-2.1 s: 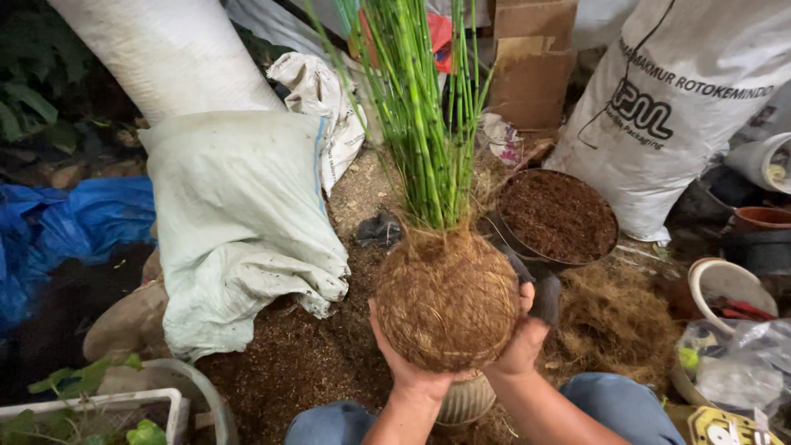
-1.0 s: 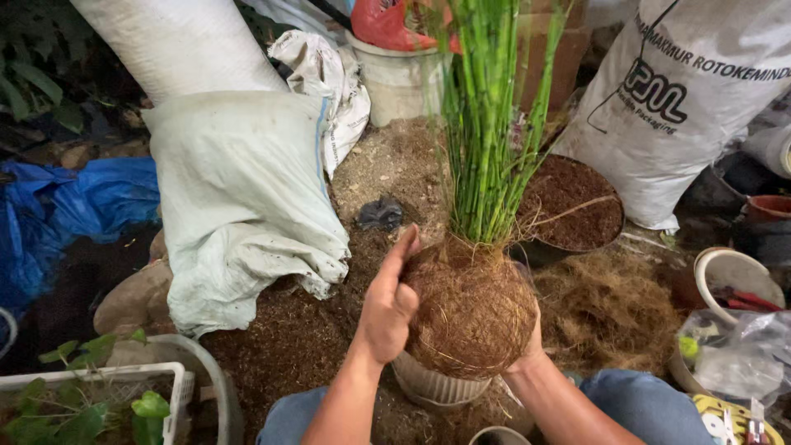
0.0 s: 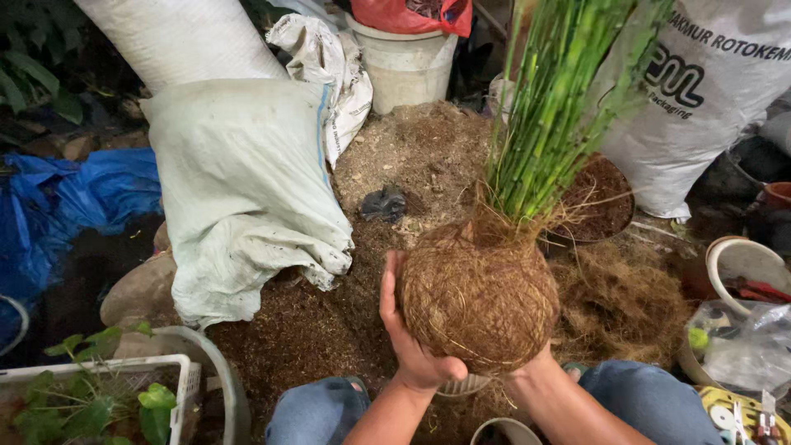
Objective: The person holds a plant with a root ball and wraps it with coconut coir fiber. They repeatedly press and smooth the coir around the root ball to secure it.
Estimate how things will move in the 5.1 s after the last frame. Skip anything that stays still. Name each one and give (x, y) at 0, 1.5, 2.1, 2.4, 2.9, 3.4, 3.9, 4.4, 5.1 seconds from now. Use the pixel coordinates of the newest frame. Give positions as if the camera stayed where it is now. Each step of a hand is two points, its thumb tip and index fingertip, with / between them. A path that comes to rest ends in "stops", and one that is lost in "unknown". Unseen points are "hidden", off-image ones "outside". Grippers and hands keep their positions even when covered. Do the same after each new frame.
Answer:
green horsetail plant with coir-wrapped root ball: (480, 294) (425, 272) (414, 247) (399, 251) (426, 259) (463, 264) (433, 273) stops
left hand: (453, 367)/(389, 264) (373, 273)/(413, 246) (353, 265)/(390, 226) (355, 268)/(402, 224) (373, 270)/(410, 240) (366, 275)/(424, 248) (375, 264)/(413, 238) (381, 265)/(419, 237) (388, 274)/(420, 249)
right hand: (521, 273)/(487, 261) (464, 293)/(481, 224) (400, 303)/(478, 200) (381, 321)/(457, 224) (538, 208)/(490, 202) (527, 237)/(488, 231) (507, 258)/(499, 208) (454, 260)/(455, 220) (515, 196)/(468, 204)

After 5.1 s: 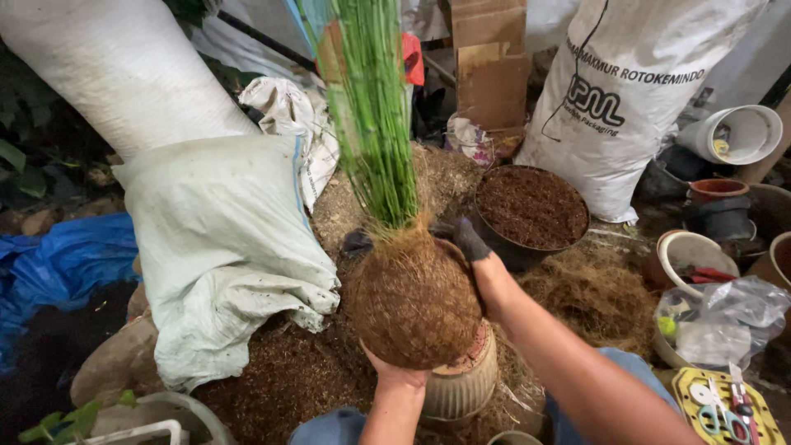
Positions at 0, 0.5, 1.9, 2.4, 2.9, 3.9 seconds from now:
green horsetail plant with coir-wrapped root ball: (412, 297) (416, 304) (402, 295) (413, 283) (428, 302) (436, 312)
left hand: (365, 307)/(394, 279) (364, 313)/(394, 286) (346, 315)/(388, 277) (349, 312)/(381, 274) (353, 304)/(391, 274) (363, 306)/(405, 282)
right hand: (470, 222)/(432, 234) (503, 253)/(459, 245) (444, 363)/(470, 255) (498, 272)/(449, 259) (513, 266)/(453, 258) (499, 272)/(458, 282)

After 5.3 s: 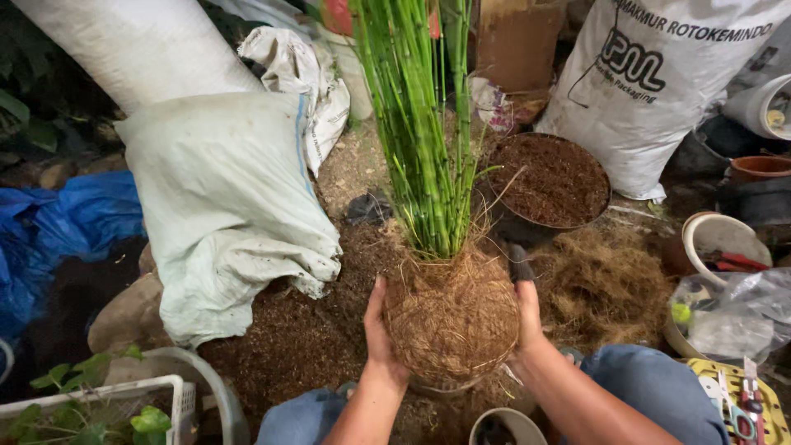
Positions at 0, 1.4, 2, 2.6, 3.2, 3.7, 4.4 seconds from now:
green horsetail plant with coir-wrapped root ball: (450, 309) (461, 295) (469, 286) (425, 291) (371, 290) (411, 342) (471, 408)
left hand: (377, 280)/(416, 268) (454, 372)/(370, 289) (476, 276)/(427, 231) (360, 256)/(400, 251) (297, 262)/(341, 246) (357, 303)/(372, 276) (395, 399)/(416, 339)
right hand: (517, 264)/(472, 273) (499, 260)/(475, 254) (526, 242)/(492, 246) (541, 273)/(528, 232) (574, 345)/(552, 337) (634, 141)/(626, 121) (501, 190)/(487, 176)

